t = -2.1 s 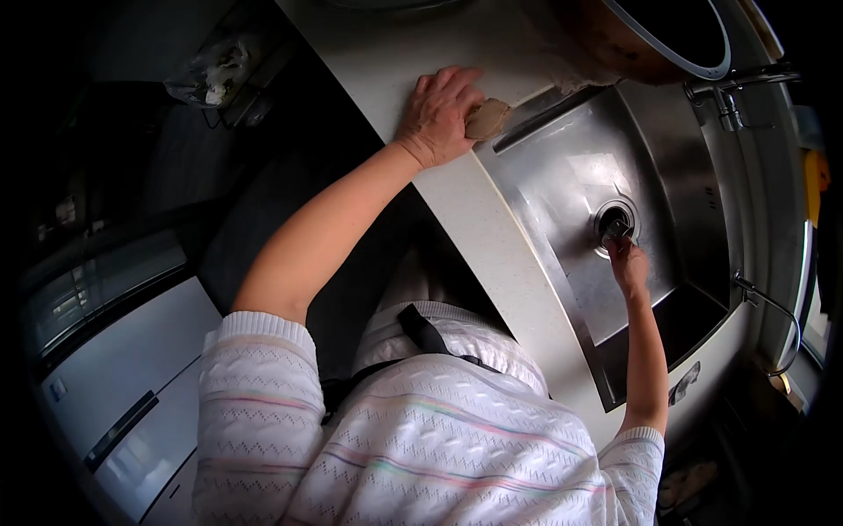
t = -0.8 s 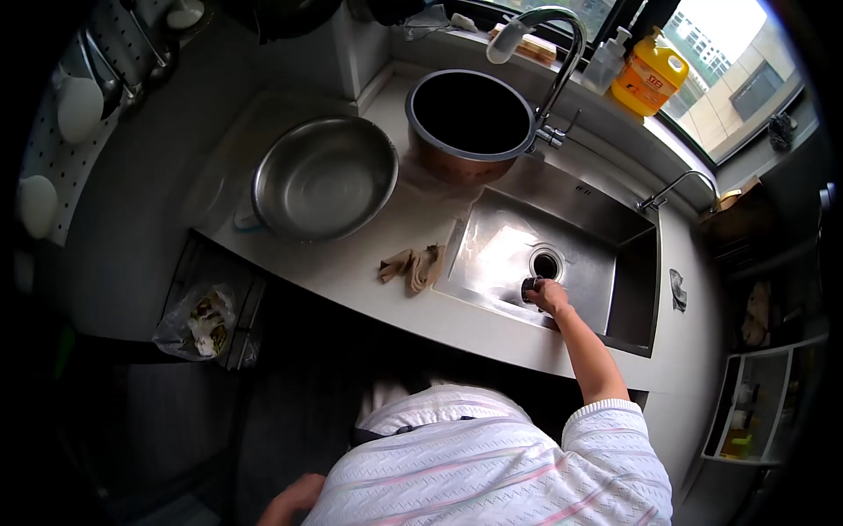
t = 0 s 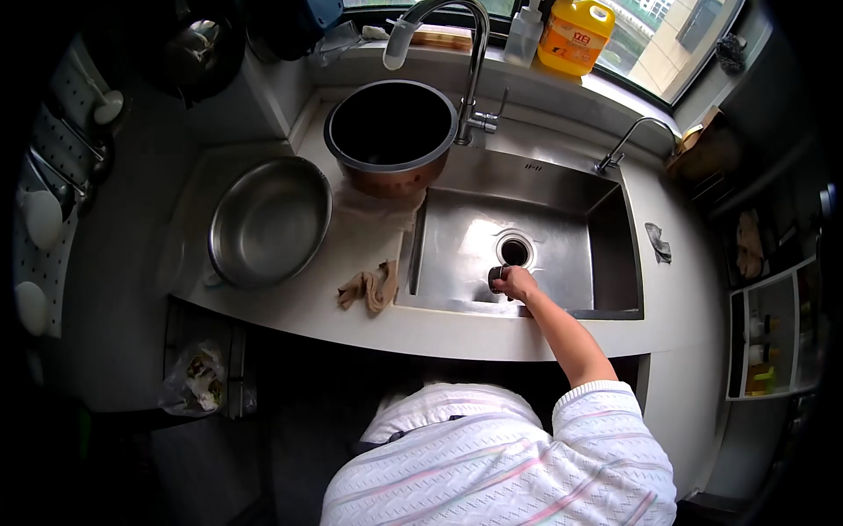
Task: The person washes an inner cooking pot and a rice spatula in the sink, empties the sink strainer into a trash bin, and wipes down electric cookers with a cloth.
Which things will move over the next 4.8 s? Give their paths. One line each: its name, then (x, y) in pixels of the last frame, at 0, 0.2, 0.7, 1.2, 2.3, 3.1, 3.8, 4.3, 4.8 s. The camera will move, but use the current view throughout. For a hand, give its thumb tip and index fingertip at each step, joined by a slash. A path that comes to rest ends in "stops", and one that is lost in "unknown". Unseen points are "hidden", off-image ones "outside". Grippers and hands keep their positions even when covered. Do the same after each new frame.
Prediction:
metal sink strainer basket: (499, 279) (498, 280) (496, 280) (497, 279) (497, 287) (491, 277) (271, 275) (188, 383) (193, 378)
left hand: (350, 484)/(348, 479) (347, 489)/(345, 485) (347, 469)/(345, 465) (342, 470)/(341, 465) (340, 496)/(341, 494) (287, 443)/(287, 437) (198, 414)/(212, 428) (206, 418)/(211, 425) (207, 415)/(213, 420)
right hand: (495, 283)/(501, 287) (493, 284)/(499, 286) (493, 282)/(497, 286) (493, 282)/(499, 286) (495, 293)/(502, 293) (490, 289)/(497, 284) (270, 299)/(266, 288) (186, 378)/(192, 382) (192, 370)/(198, 377)

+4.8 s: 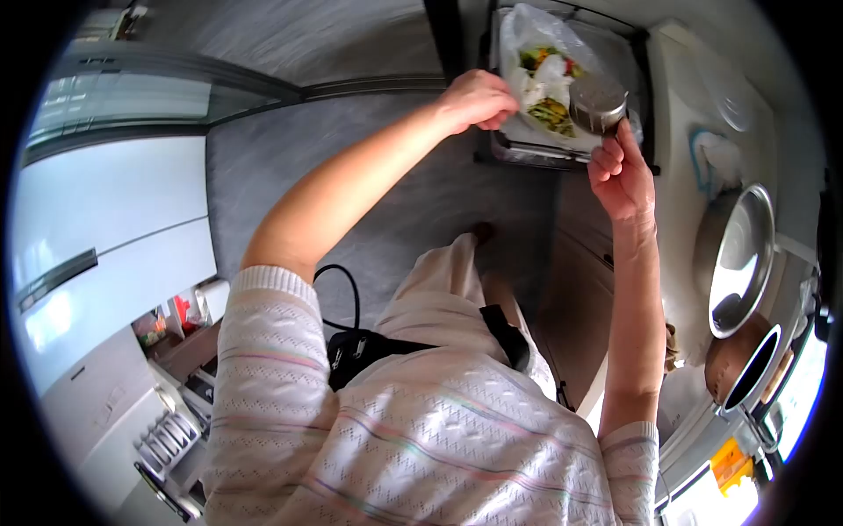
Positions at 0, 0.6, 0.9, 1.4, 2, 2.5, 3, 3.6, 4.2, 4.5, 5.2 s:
metal sink strainer basket: (597, 104) (593, 118) (591, 123) (601, 167) (686, 310) (642, 438) (627, 401) (632, 407) (632, 407) (632, 407) hidden
clear plastic bag of food scraps: (551, 82) (554, 80) (553, 78) (561, 86) (606, 108) (565, 82) stops
left hand: (517, 104)/(508, 114) (520, 102)/(510, 112) (517, 104)/(508, 113) (520, 101)/(510, 113) (614, 73)/(591, 103) (657, 306)/(660, 304) (656, 379)/(671, 375) (669, 370)/(677, 364) (707, 415)/(708, 412) (693, 346)/(690, 341) (579, 92)/(571, 82)
right hand: (627, 125)/(621, 141) (625, 139)/(615, 154) (622, 142)/(615, 155) (595, 208)/(602, 202) (662, 338)/(668, 334) (629, 442)/(631, 440) (615, 405)/(617, 400) (617, 411)/(618, 403) (616, 418)/(617, 411) (632, 417)/(633, 411) (663, 364)/(679, 352)

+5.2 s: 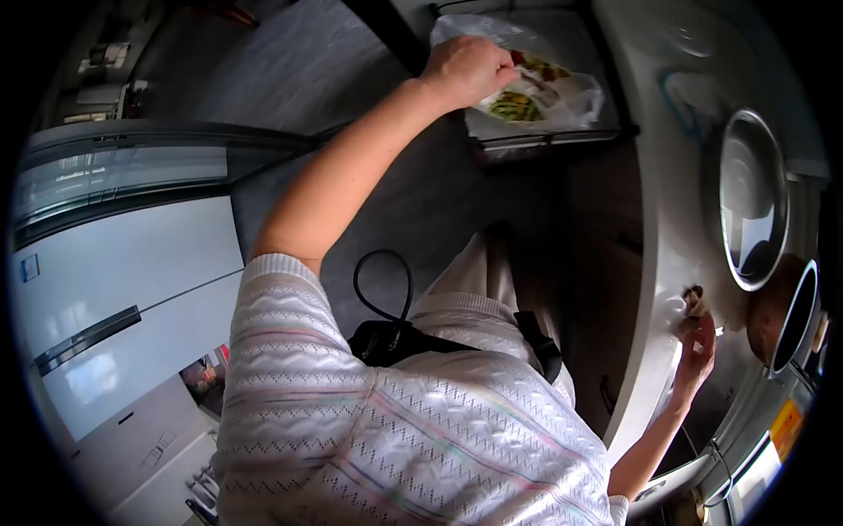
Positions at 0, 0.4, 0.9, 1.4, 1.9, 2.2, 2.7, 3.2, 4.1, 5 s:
tan cleaning cloth: (693, 306) (697, 306) (635, 315) (263, 157) (231, 77) (207, 35) outside outside outside hidden
left hand: (511, 75)/(505, 68) (299, 251)/(297, 247) (306, 276)/(307, 267) (247, 162)/(255, 151) (206, 90)/(206, 82) (188, 40)/(189, 31) outside outside unknown
right hand: (691, 332)/(707, 314) (683, 325)/(686, 316) (643, 338)/(647, 323) (223, 155)/(231, 127) (232, 66)/(231, 60) (207, 28)/(213, 30) outside outside unknown

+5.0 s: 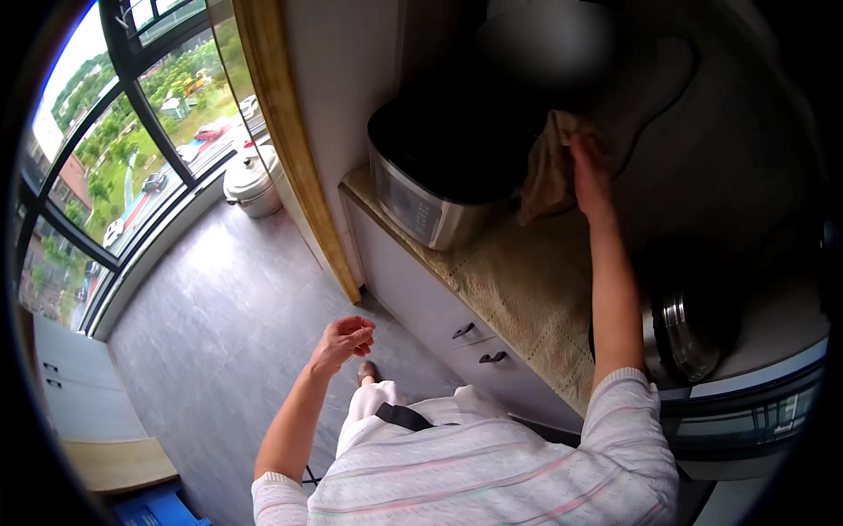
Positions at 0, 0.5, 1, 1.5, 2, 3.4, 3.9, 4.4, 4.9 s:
tan cleaning cloth: (549, 164) (519, 117) (476, 83) (529, 133) (481, 85) (416, 93) (485, 95) (539, 149) (604, 167)
left hand: (372, 328)/(372, 329) (363, 282)/(365, 287) (369, 276)/(371, 280) (368, 269)/(371, 272) (361, 275)/(363, 281) (306, 280)/(308, 284) (306, 282)/(309, 288) (323, 234)/(327, 240) (347, 217)/(353, 215)
right hand: (577, 140)/(564, 133) (523, 124)/(514, 113) (488, 120)/(471, 91) (530, 127)/(514, 110) (485, 92)/(471, 81) (416, 74)/(427, 71) (468, 83)/(474, 83) (545, 126)/(545, 133) (629, 151)/(625, 133)

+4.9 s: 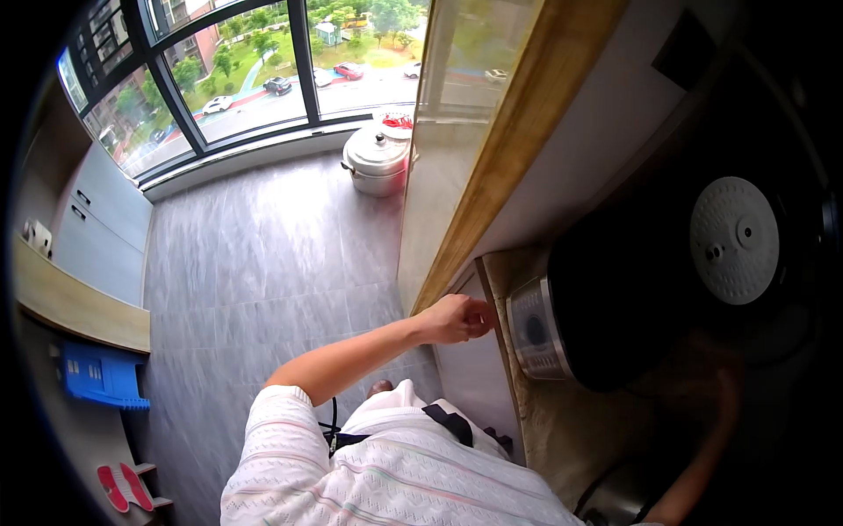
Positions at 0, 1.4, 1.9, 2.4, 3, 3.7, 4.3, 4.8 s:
tan cleaning cloth: (692, 372) (595, 439) (596, 447) outside outside outside (688, 513) (731, 441)
rice cooker's hinged lid: (735, 241) (626, 302) (640, 328) (640, 328) hidden hidden hidden hidden
left hand: (485, 331)/(489, 327) (459, 326)/(479, 311) (540, 351)/(595, 334) outside outside outside (686, 517)/(691, 508) (730, 450)/(733, 437)
right hand: (717, 373)/(724, 353) (619, 421)/(650, 365) (613, 415)/(650, 377) outside outside outside (685, 516)/(687, 510) (731, 444)/(731, 439)

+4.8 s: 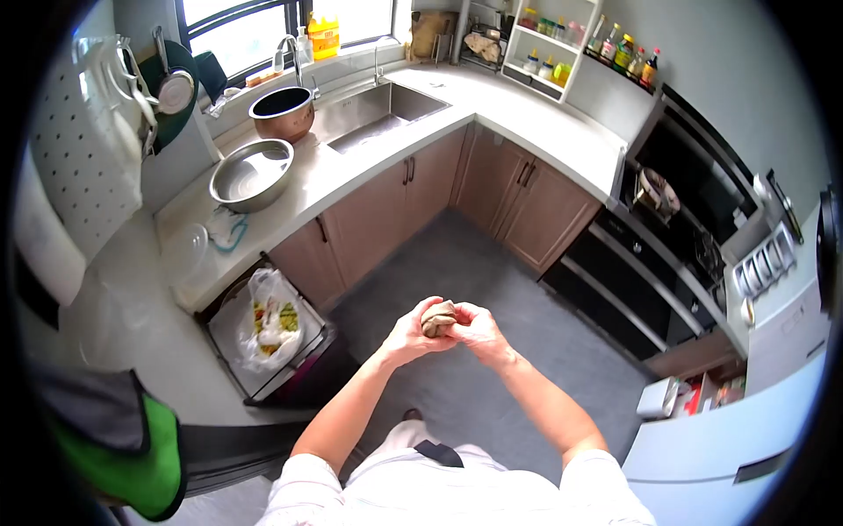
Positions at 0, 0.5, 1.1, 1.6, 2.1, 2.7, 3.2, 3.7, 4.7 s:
tan cleaning cloth: (439, 318) (445, 171) hidden hidden (375, 117) (387, 115) (398, 114) stops
left hand: (455, 340)/(449, 304) (461, 175)/(455, 165) (407, 99)/(401, 93) (374, 118)/(372, 120) (380, 130)/(377, 131) (394, 116)/(392, 116) (400, 115)/(394, 113) (404, 95)/(399, 95) (404, 114)/(399, 112)
right hand: (445, 323)/(441, 312) (460, 176)/(451, 166) (397, 99)/(381, 85) (377, 115)/(375, 117) (384, 106)/(375, 103) (388, 107)/(388, 107) (405, 116)/(402, 116) (400, 98)/(394, 96) (411, 118)/(409, 115)

